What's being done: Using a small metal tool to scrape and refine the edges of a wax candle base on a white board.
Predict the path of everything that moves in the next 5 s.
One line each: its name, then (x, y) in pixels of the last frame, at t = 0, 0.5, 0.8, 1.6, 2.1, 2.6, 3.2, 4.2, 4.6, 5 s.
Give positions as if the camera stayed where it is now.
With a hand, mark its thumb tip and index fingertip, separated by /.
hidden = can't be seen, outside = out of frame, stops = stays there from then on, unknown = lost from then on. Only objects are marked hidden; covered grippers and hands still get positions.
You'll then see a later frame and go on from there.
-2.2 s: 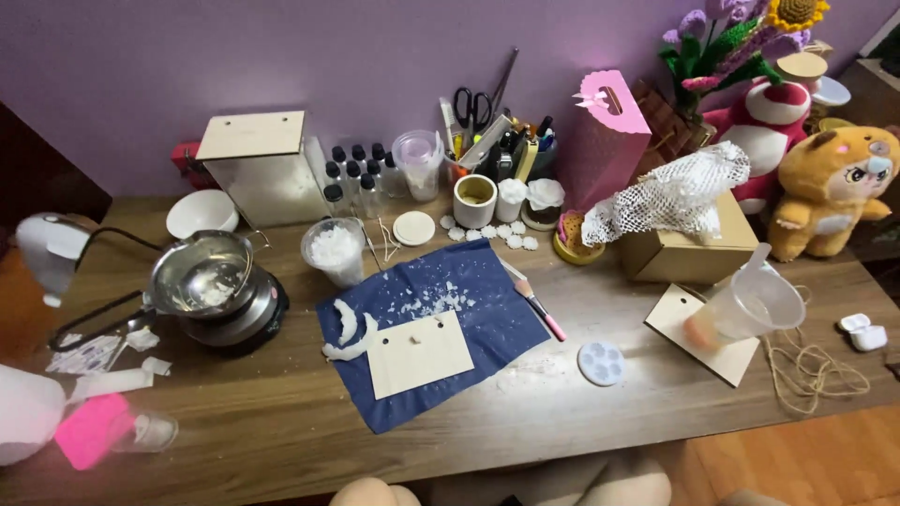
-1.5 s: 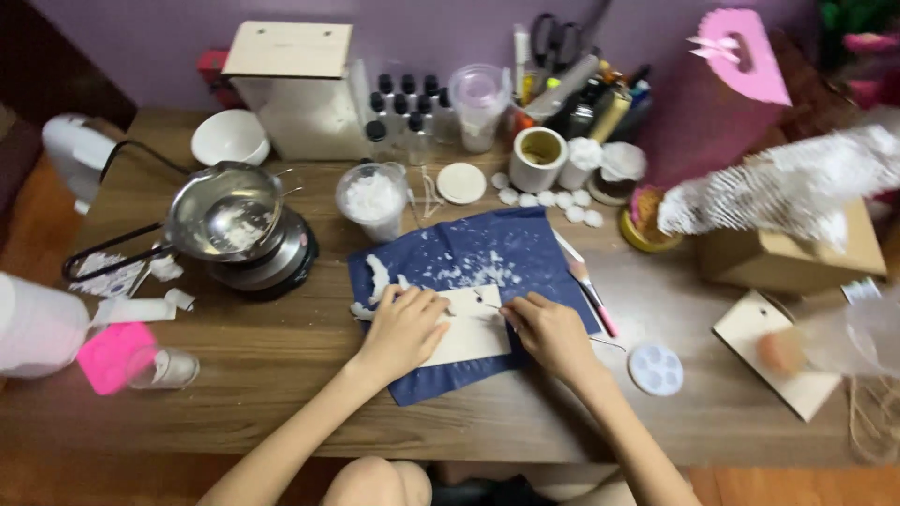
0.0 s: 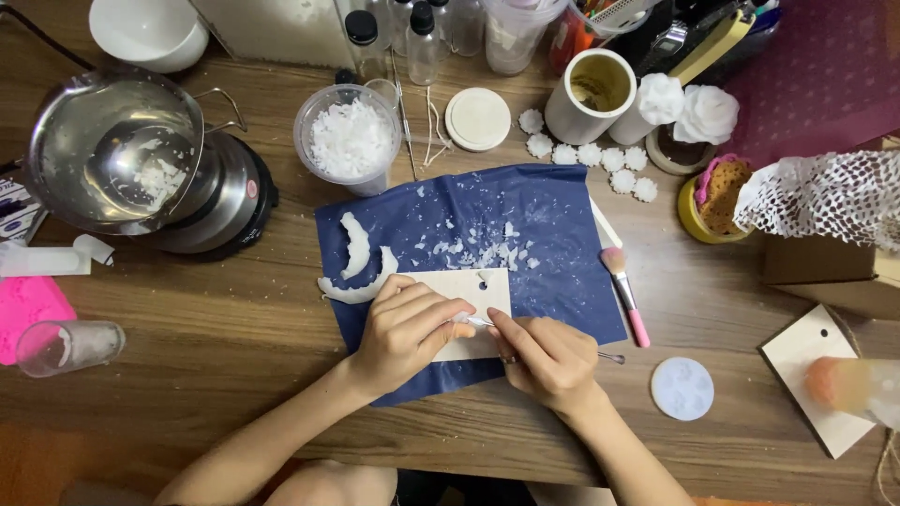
small metal sculpting tool: (543, 339) (552, 346) (550, 349) (534, 353) (519, 362) (541, 347) (573, 321) (585, 318) (576, 314) (574, 312)
small white wax piece: (461, 319) (464, 327) (464, 329) (469, 333) (467, 329) (463, 322) hidden (443, 302) stops
left hand: (475, 322)/(474, 309) (467, 324)/(472, 314) (471, 330)/(471, 318) (483, 337)/(473, 324) (478, 340)/(480, 319) (472, 326)/(475, 315) (466, 318)/(478, 307) (453, 312)/(444, 301) (447, 314)/(444, 303) (436, 315)/(444, 304)
right hand: (508, 331)/(495, 319) (510, 338)/(497, 328) (515, 346)/(497, 336) (498, 343)/(488, 330) (479, 337)/(470, 331) (487, 335)/(470, 322) (529, 288)/(518, 273) (529, 286)/(528, 273) (521, 288)/(522, 267) (523, 286)/(521, 265)

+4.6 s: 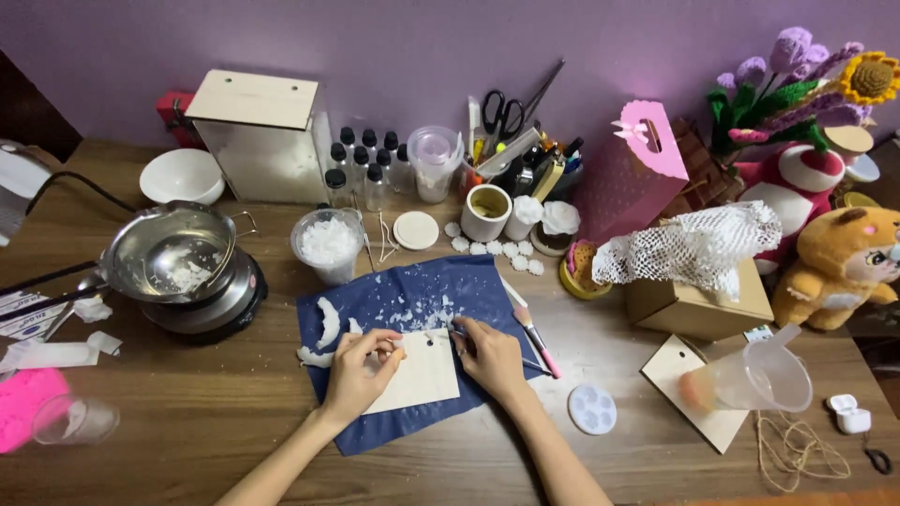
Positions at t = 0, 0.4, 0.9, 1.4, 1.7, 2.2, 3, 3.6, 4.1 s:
small metal sculpting tool: (499, 353) (498, 353) (496, 355) (495, 356) (495, 357) (493, 353) (496, 355) (465, 363) (470, 371)
small white wax piece: (395, 344) (395, 345) (397, 353) (394, 346) (397, 346) (395, 351) (396, 348) (408, 359) (407, 362)
right hand: (457, 338)/(456, 322) (459, 338)/(456, 322) (457, 336)/(454, 321) (456, 338)/(454, 326) (459, 333)/(458, 327) (460, 332)/(459, 329) (463, 333)/(457, 329) (440, 363)/(433, 361) (446, 362)/(434, 359)

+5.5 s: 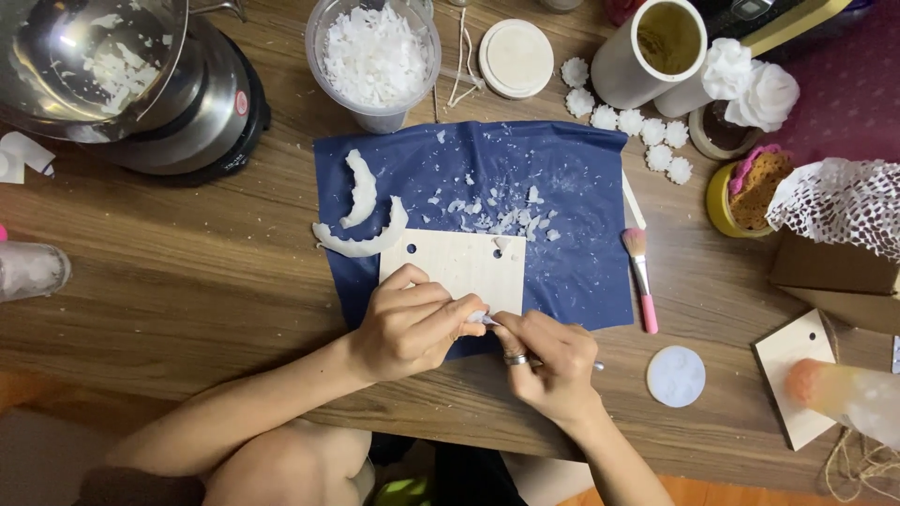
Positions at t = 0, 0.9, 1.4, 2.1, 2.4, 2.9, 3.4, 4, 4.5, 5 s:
small metal sculpting tool: (540, 342) (562, 311) (573, 300) (548, 309) (591, 310) (560, 319) (535, 329) (549, 333) (555, 345) (550, 353)
small white wax piece: (477, 316) (488, 301) (470, 260) (450, 257) (446, 255) (449, 261) (443, 254) (471, 302) (472, 313) (471, 315)
left hand: (487, 314)/(482, 297) (494, 311)/(496, 295) (477, 262)/(474, 249) (459, 262)/(454, 270) (458, 259)/(449, 262) (456, 272)/(454, 277) (452, 256)/(451, 272) (481, 313)/(485, 292) (483, 325)/(481, 304) (481, 320)/(482, 303)
right hand: (503, 327)/(491, 327) (521, 284)/(512, 277) (533, 267)/(524, 258) (501, 286)/(502, 253) (540, 281)/(530, 258) (511, 300)/(493, 282) (484, 308)/(474, 284) (503, 319)/(489, 308) (510, 326)/(495, 312) (500, 329)/(493, 324)

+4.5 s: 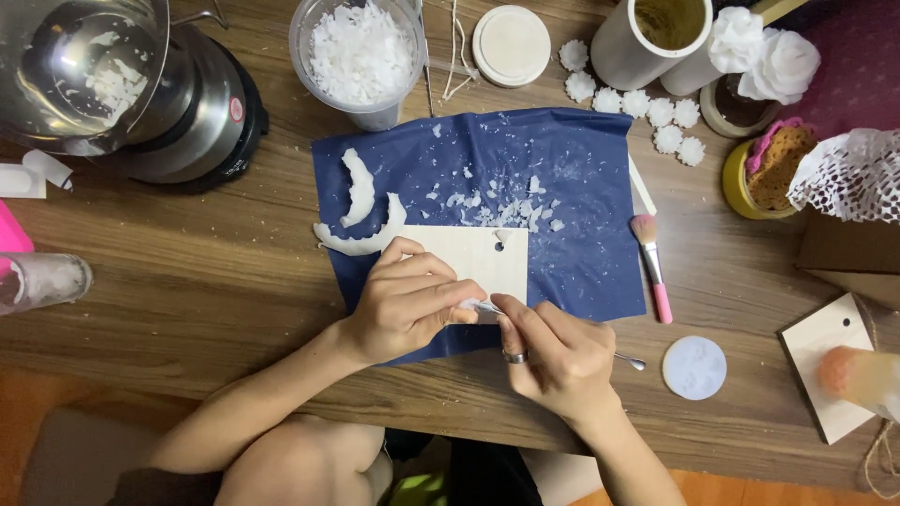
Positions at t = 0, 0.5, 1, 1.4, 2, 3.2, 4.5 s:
small metal sculpting tool: (557, 335) (553, 343) (544, 334) (563, 313) (561, 313) (553, 350) (554, 306)
small white wax piece: (470, 304) (472, 307) (465, 306) (466, 294) (468, 277) (471, 304) hidden
left hand: (481, 315)/(480, 295) (483, 311)/(482, 294) (471, 316)/(489, 294) (497, 310)/(492, 294) (478, 288)/(479, 267) (483, 313)/(475, 298) (476, 288)/(481, 284)
right hand: (510, 316)/(495, 302) (501, 320)/(495, 315) (508, 319)/(493, 323) (523, 283)/(512, 271) (515, 293)/(504, 284) (498, 321)/(502, 309) (503, 285)/(490, 285)

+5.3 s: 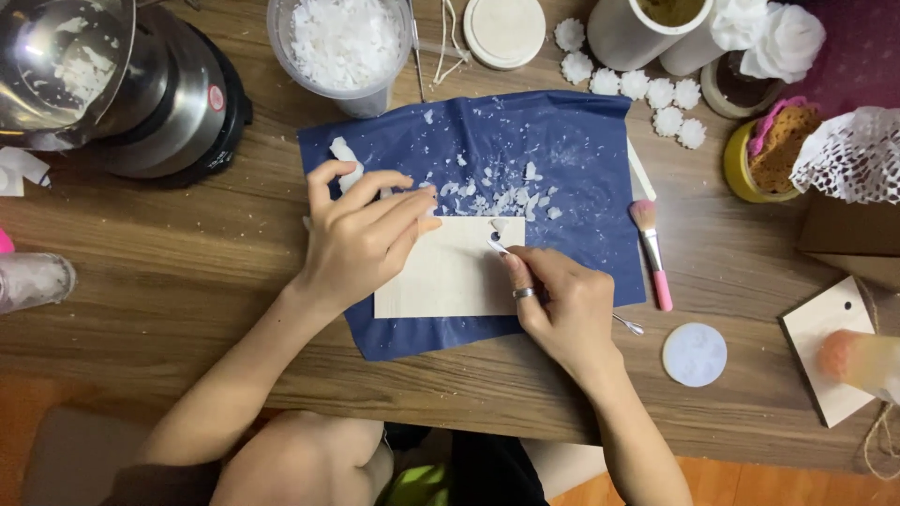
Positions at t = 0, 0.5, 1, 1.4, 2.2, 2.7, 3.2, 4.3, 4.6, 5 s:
small metal sculpting tool: (567, 287) (545, 328) (550, 338) (545, 345) (554, 345) (553, 347) (542, 338) (558, 337) (557, 342) (532, 334)
small white wax piece: (427, 209) (456, 296) (457, 303) (458, 313) (461, 321) (463, 314) (462, 312) (466, 308) stops
left hand: (422, 207)/(439, 199) (467, 307)/(472, 284) (459, 312)/(465, 293) (463, 324)/(470, 305) (459, 331)/(477, 304) (467, 307)/(471, 305) (460, 313)/(480, 311) (455, 299)/(475, 296) (458, 298)/(479, 297) (464, 313)/(488, 310)
right hand: (509, 260)/(505, 259) (493, 310)/(487, 304) (499, 315)/(486, 301) (491, 321)/(486, 311) (508, 328)/(494, 310) (510, 327)/(491, 311) (498, 322)/(481, 315) (513, 317)/(493, 303) (510, 320)/(493, 309) (497, 323)/(485, 315)

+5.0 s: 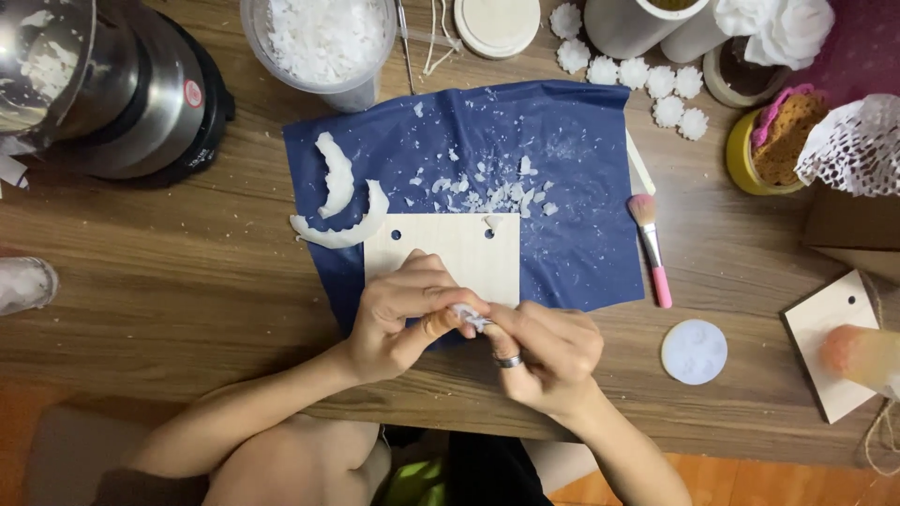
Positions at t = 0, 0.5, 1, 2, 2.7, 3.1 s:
small metal sculpting tool: (532, 335) (553, 336) (553, 341) (518, 323) (527, 315) hidden
small white wax piece: (467, 313) (467, 307) (469, 308) (463, 302) (456, 283) (448, 253)
left hand: (460, 314)/(486, 310) (453, 292)/(474, 292) (453, 297)/(475, 295) (460, 294)/(485, 295) (461, 284)/(472, 302) (446, 259)/(460, 262)
right hand: (495, 324)/(483, 314) (508, 312)/(490, 301) (511, 315)/(492, 304) (472, 309)/(462, 308) (496, 295)/(468, 279) (547, 254)/(538, 200)

